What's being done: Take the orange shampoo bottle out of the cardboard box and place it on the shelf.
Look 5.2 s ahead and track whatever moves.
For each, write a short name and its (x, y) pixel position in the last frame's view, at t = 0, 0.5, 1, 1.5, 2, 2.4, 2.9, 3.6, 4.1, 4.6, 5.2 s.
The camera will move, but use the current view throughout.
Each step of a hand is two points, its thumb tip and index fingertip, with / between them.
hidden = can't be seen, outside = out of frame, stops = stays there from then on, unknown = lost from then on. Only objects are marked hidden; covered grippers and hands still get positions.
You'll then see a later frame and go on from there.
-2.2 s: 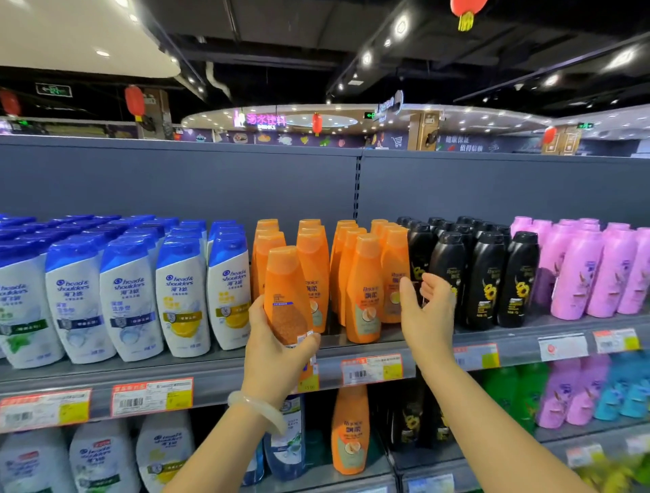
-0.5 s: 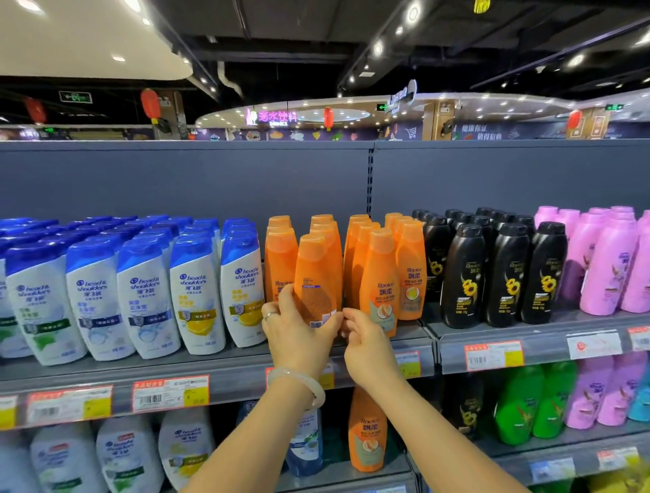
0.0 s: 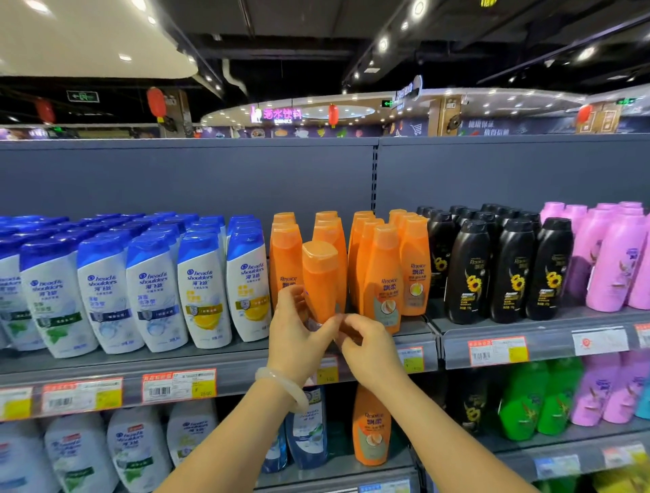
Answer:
orange shampoo bottle with yellow emblem: (323, 287) (323, 286) (323, 286) (293, 289) (289, 289) (325, 288) (339, 284) stops
orange shampoo bottle with coconut emblem: (383, 281) (383, 281) (384, 280) (388, 281) (417, 276) (383, 277) (381, 277) (379, 284) stops
left hand: (341, 314)/(313, 288) (326, 300)/(316, 289) (336, 313)/(311, 296) (306, 322)/(290, 307) (302, 326)/(288, 307) (336, 328)/(329, 308) (351, 323)/(329, 306) (348, 326)/(313, 295) (340, 325)/(319, 299) (339, 323)/(322, 300) (323, 327)/(305, 302)
right hand: (335, 329)/(326, 321) (325, 328)/(334, 310) (367, 325)/(396, 304) (369, 314)/(406, 295) (394, 315)/(429, 299) (362, 315)/(396, 302) (362, 314)/(398, 298) (390, 307)/(408, 280) (398, 282)/(428, 260) (401, 288)/(433, 265) (411, 282)/(433, 256)

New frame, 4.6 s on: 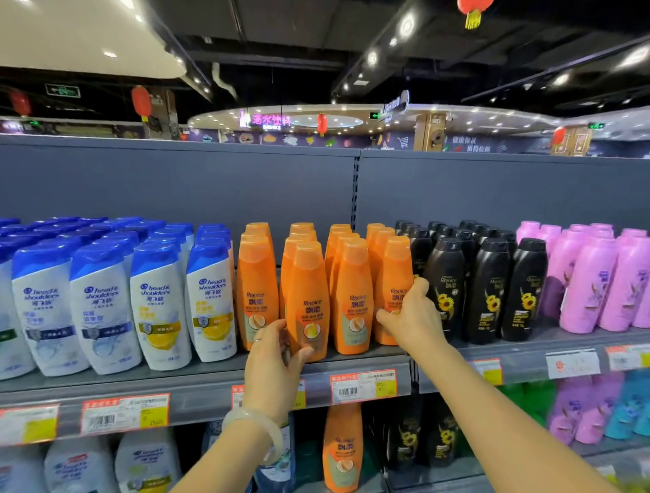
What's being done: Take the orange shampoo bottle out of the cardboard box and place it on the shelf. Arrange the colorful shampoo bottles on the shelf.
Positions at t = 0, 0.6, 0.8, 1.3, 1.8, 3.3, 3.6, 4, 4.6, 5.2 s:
orange shampoo bottle with coconut emblem: (353, 297) (353, 297) (353, 297) (353, 297) (353, 297) (353, 298) (355, 299) (354, 301) (354, 302) (332, 293)
orange shampoo bottle with coconut emblem: (257, 292) (257, 292) (257, 292) (251, 295) (259, 307) stops
left hand: (309, 343)/(292, 317) (291, 347)/(274, 320) (270, 343)/(260, 316) (264, 346)/(243, 317) (270, 345)/(248, 316) (296, 348)/(270, 326) (314, 386)/(303, 357) (313, 385)/(303, 357) (313, 388)/(302, 358) (285, 388)/(276, 365)
right hand: (376, 306)/(409, 283) (384, 302)/(408, 274) (314, 253)/(322, 228) (235, 256)/(250, 235) (239, 257)/(251, 238) (343, 258)/(343, 230) (342, 255)/(345, 234) (345, 254)/(344, 236) (344, 255)/(342, 239) (324, 231)/(324, 226)

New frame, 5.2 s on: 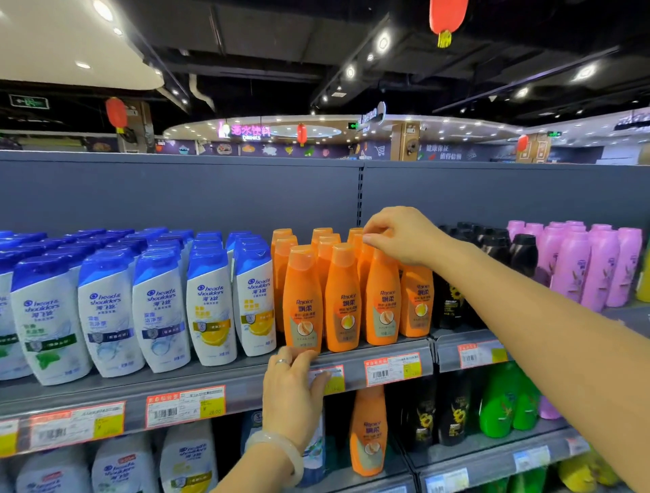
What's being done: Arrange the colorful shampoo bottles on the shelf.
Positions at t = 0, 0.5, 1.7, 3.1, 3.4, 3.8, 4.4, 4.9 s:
white shampoo bottle with lemon label: (255, 299) (255, 299) (253, 303) (242, 317) stops
white shampoo bottle with lemon label: (211, 306) (211, 306) (218, 312) (211, 321) stops
white shampoo bottle with navy stripe: (160, 311) (160, 311) (160, 311) (162, 316) (159, 314) (164, 318) (165, 327) (165, 327)
white shampoo bottle with blue stripe: (109, 314) (109, 314) (109, 314) (106, 321) (105, 320) (109, 325) (107, 336) (107, 336)
white shampoo bottle with mint label: (8, 323) (8, 323) (8, 323) (8, 323) (8, 323) (8, 323) (8, 323) outside
left hand: (325, 374)/(315, 355) (265, 378)/(260, 362) (226, 269)/(219, 246) (115, 275)/(111, 249) (114, 270)/(109, 253) (113, 269)/(112, 251) (52, 240)/(61, 237) outside/(3, 251)
right hand: (360, 232)/(356, 228) (300, 218)/(298, 218) (250, 265)/(257, 246) (134, 276)/(154, 250) (134, 279)/(151, 254) (135, 278)/(160, 256) (100, 238)/(130, 231) (16, 274)/(55, 256)

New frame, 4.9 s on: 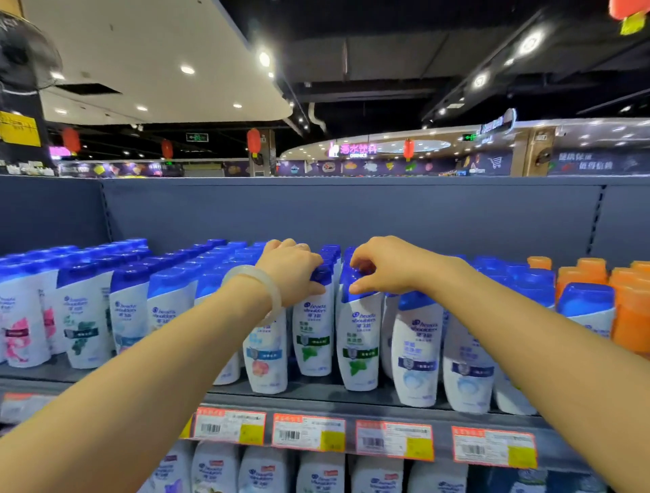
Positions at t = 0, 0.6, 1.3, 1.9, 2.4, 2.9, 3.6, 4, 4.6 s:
white shampoo bottle with mint label: (359, 333) (375, 340) (371, 343) (387, 353) stops
white shampoo bottle with mint label: (314, 325) (312, 333) (311, 338) (313, 342) (313, 342) (313, 342) (313, 342) (313, 342) hidden
white shampoo bottle with ginger label: (227, 364) (227, 364) (227, 364) (227, 364) (223, 331) (222, 333) (222, 335) (215, 353) (215, 353)
white shampoo bottle with flower label: (131, 335) (131, 335) (131, 335) (131, 335) (131, 335) (131, 335) (131, 335) (131, 335) (116, 323)
left hand: (324, 282)/(315, 263) (337, 290)/(329, 277) (331, 293)/(325, 278) (229, 245)/(228, 247) (231, 283)/(232, 265) (226, 283)/(230, 269) (225, 283)/(232, 269) (163, 248)/(174, 242) (134, 282)/(140, 263)
right hand: (351, 288)/(364, 272) (360, 295)/(366, 277) (354, 293)/(359, 278) (286, 266)/(297, 259) (251, 290)/(267, 277) (248, 290)/(262, 275) (249, 291)/(269, 281) (205, 248)/(216, 244) (147, 288)/(168, 270)

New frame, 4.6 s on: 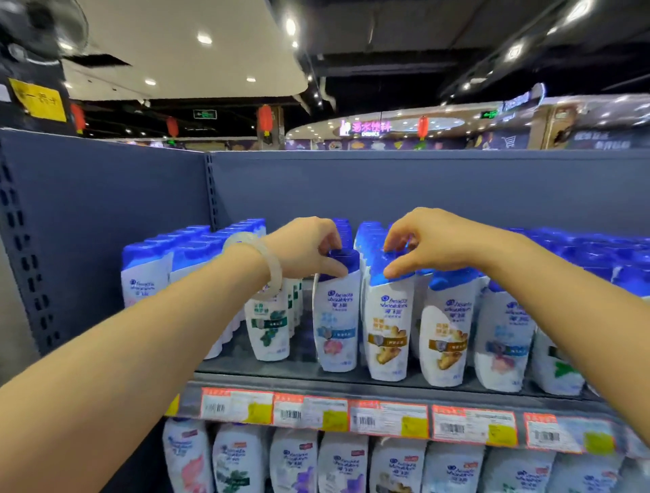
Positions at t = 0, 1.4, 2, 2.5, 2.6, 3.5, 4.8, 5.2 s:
white shampoo bottle with flower label: (336, 313) (326, 322) stops
white shampoo bottle with dark green leaves: (268, 317) (270, 304) (273, 312) (272, 312) (272, 311) (265, 316) stops
white shampoo bottle with pink label: hidden (176, 303) (173, 307) (173, 308) (172, 308) (184, 327) stops
white shampoo bottle with pink label: (145, 276) (145, 276) (145, 276) (145, 276) (145, 276) (136, 305) (128, 277) (128, 277)
left hand: (347, 267)/(337, 244) (203, 257)/(205, 242) (205, 255)/(207, 243) (201, 257)/(207, 242) (201, 257)/(208, 241) (164, 250)/(145, 240) (194, 197)/(183, 180) (300, 260)/(297, 229)
right hand: (378, 274)/(380, 253) (251, 265)/(259, 245) (254, 265)/(264, 246) (254, 263)/(265, 245) (253, 264)/(266, 246) (250, 268)/(266, 250) (231, 233)/(246, 211) (324, 266)/(342, 246)

